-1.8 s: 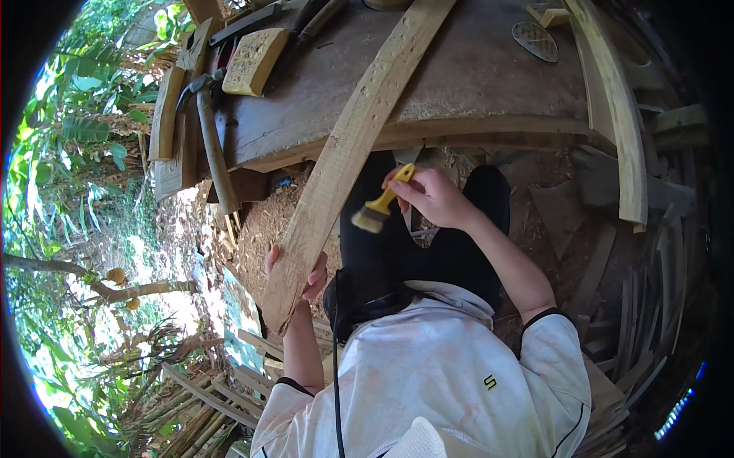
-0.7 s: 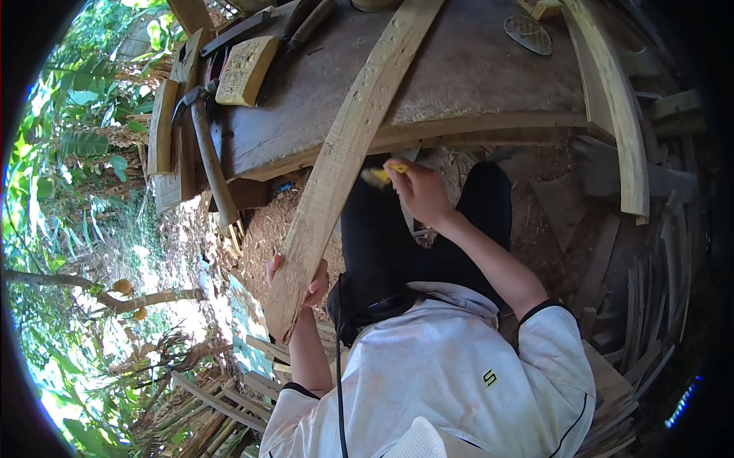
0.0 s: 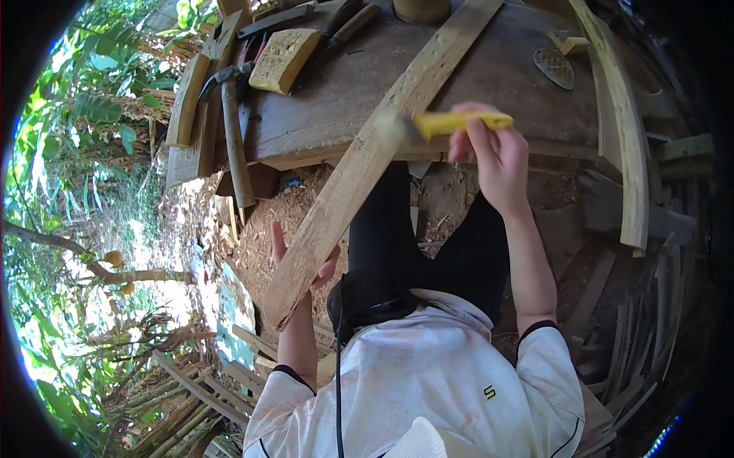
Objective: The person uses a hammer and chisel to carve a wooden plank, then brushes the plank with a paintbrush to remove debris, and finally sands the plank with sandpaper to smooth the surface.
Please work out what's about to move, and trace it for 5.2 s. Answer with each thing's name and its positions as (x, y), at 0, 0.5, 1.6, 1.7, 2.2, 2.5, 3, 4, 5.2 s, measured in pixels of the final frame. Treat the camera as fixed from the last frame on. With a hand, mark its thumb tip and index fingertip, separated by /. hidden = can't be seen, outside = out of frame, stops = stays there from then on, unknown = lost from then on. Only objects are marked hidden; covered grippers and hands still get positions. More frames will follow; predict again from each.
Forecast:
long wooden plank with chisel marks: (367, 155) (363, 143) (350, 138) (364, 139) (403, 127) (393, 133) (424, 132) (402, 115) (381, 117)
yellow-handled paintbrush: (442, 124) (456, 64) (390, 129) (369, 193) (352, 304) (423, 119) (478, 74) (416, 157) (354, 181)
left hand: (267, 226)/(330, 222) (254, 269)/(293, 268) (238, 287)/(280, 302) (253, 273)/(300, 284) (334, 196)/(380, 196) (319, 202)/(372, 202) (370, 248)/(364, 222) (333, 260)/(306, 217) (333, 243)/(274, 183)
right hand: (490, 116)/(469, 109) (486, 45)/(475, 51) (400, 134)/(397, 116) (375, 222)/(368, 200) (372, 301)/(363, 288) (426, 147)/(424, 135) (466, 95)/(474, 77) (427, 138)/(416, 131) (370, 192)/(367, 181)

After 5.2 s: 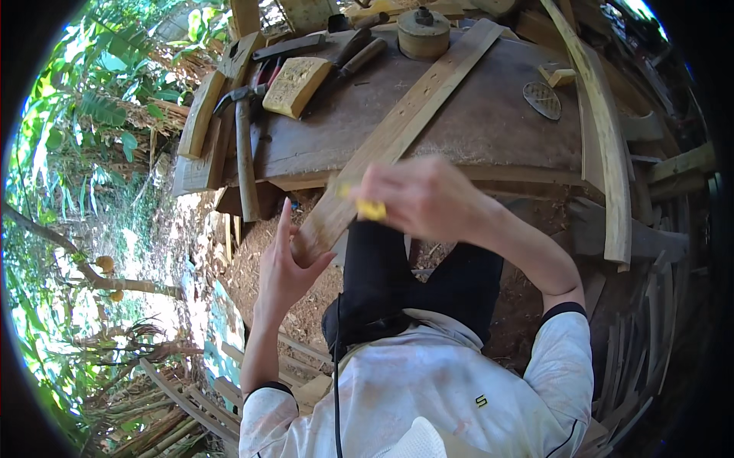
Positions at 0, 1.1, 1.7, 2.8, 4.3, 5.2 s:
long wooden plank with chisel marks: (384, 145) (375, 159) (371, 163) (370, 159) (400, 123) (416, 104)
yellow-handled paintbrush: (359, 200) (391, 161) (474, 55) (399, 154) (501, 74) (501, 74)
left hand: (333, 260)/(282, 199) (309, 297)/(282, 248) (264, 325)/(242, 284) (288, 303)/(270, 278) (357, 231)/(322, 174) (349, 212)/(319, 180)
right hand: (372, 211)/(371, 201) (404, 149)/(404, 156) (482, 37)/(483, 47) (399, 175)/(406, 170) (535, 109)/(537, 99) (535, 109)/(538, 104)

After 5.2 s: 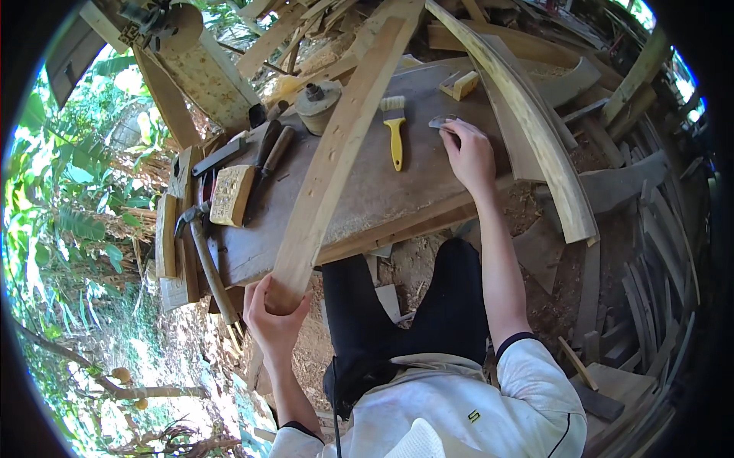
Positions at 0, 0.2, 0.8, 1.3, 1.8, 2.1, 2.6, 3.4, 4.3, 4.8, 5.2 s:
long wooden plank with chisel marks: (326, 183) (365, 191) (372, 217) (357, 239) (362, 239) (356, 243) (358, 240) (356, 242) (350, 243) (356, 237) (378, 239)
round sandpaper disc: (445, 125) (451, 119) (472, 123) (363, 210) (375, 188) (366, 208) (384, 173) (390, 146) (427, 102) (447, 90) (450, 112)
left hand: (305, 296)/(272, 277) (329, 301)/(298, 277) (335, 325)/(307, 298) (322, 337)/(295, 309) (322, 337)/(296, 308) (311, 348)/(287, 319) (306, 346)/(282, 317) (306, 348)/(283, 319) (304, 348)/(281, 318) (306, 345)/(282, 316) (330, 340)/(310, 312)
right hand: (444, 131)/(446, 123) (453, 124)/(455, 118) (473, 121)/(474, 117) (377, 229)/(366, 216) (389, 214)/(375, 196) (387, 221)/(370, 207) (394, 194)/(380, 179) (409, 151)/(401, 138) (436, 109)/(433, 100) (452, 92)/(450, 89) (460, 113)/(451, 107)

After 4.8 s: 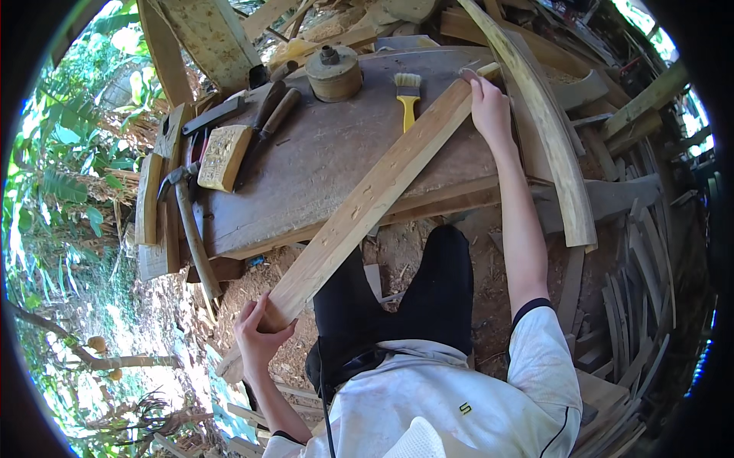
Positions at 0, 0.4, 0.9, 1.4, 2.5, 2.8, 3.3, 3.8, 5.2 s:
long wooden plank with chisel marks: (356, 215) (378, 219) (359, 243) (338, 266) (323, 266) (329, 268) (338, 283) stops
round sandpaper disc: (473, 78) (477, 100) (436, 127) (417, 162) (422, 184) (444, 170) (414, 184) (414, 186) (383, 209)
left hand: (291, 325)/(269, 293) (316, 320)/(297, 290) (350, 302)/(322, 263) (329, 325)/(301, 288) (326, 325)/(304, 301) (327, 327)/(304, 311) (328, 333)/(305, 314) (328, 337)/(306, 316) (358, 303)/(319, 256)
right hand: (472, 81)/(469, 77) (481, 103)/(471, 95) (442, 140)/(430, 124) (426, 170)/(413, 151) (422, 191)/(414, 174) (447, 181)/(437, 168) (414, 192)/(401, 169) (413, 193)/(401, 174) (383, 225)/(365, 191)

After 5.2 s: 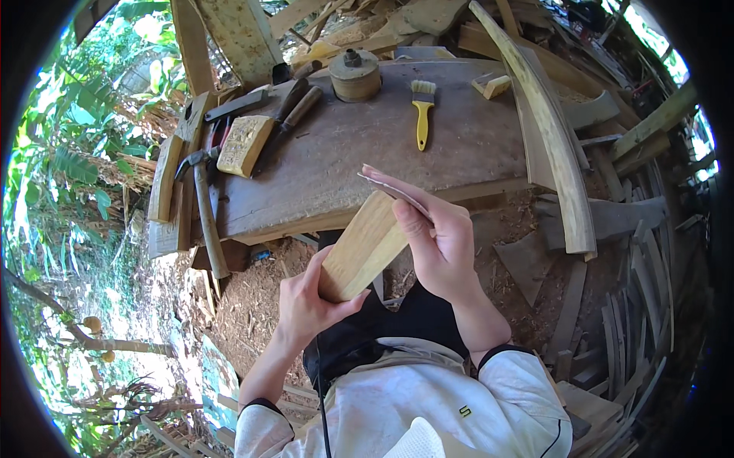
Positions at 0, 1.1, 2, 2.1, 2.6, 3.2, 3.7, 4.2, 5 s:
long wooden plank with chisel marks: (347, 266) (339, 259) (349, 266) (349, 267) (339, 258) (329, 260) (335, 256) (342, 263) (335, 264)
round sandpaper disc: (395, 194) (390, 202) (395, 201) (393, 204) (386, 197) (389, 211) (386, 205) (391, 209) (383, 212)
left hand: (362, 291)/(328, 242) (344, 293)/(317, 255) (354, 298)/(327, 268) (351, 297)/(324, 267) (344, 288)/(314, 269) (350, 294)/(319, 271) (349, 290)/(318, 272) (350, 295)/(318, 275) (346, 296)/(314, 276)
right hand: (394, 208)/(380, 176) (393, 213)/(382, 187) (397, 209)/(386, 186) (397, 216)/(386, 193) (391, 212)/(382, 189) (393, 220)/(385, 199) stops

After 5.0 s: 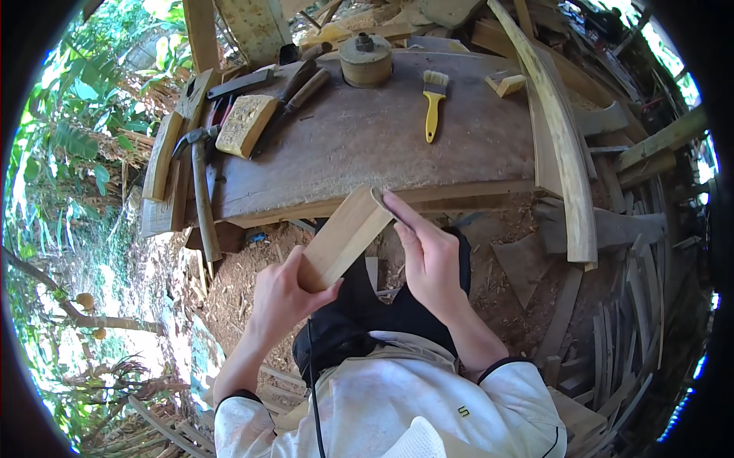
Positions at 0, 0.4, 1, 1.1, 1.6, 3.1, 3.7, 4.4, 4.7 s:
long wooden plank with chisel marks: (331, 253) (347, 264) (338, 263) (331, 259) (329, 260) (419, 239) (394, 249) (382, 233) (387, 229)
round sandpaper disc: (385, 204) (386, 198) (377, 206) (381, 209) (405, 217) (575, 155) (527, 152) (528, 156) (428, 185)
left hand: (341, 287)/(309, 264) (347, 296)/(316, 274) (341, 297)/(311, 280) (338, 295)/(308, 278) (337, 294)/(308, 272) (270, 301)/(250, 271) (259, 331)/(238, 312) (261, 334)/(240, 314) (262, 329)/(240, 305)
right hand: (398, 217)/(390, 195) (393, 217)/(385, 194) (394, 222)/(384, 200) (391, 220)/(383, 197) (413, 217)/(398, 203) (589, 173)/(588, 151) (559, 166)/(544, 155) (525, 168)/(522, 148) (424, 199)/(413, 179)

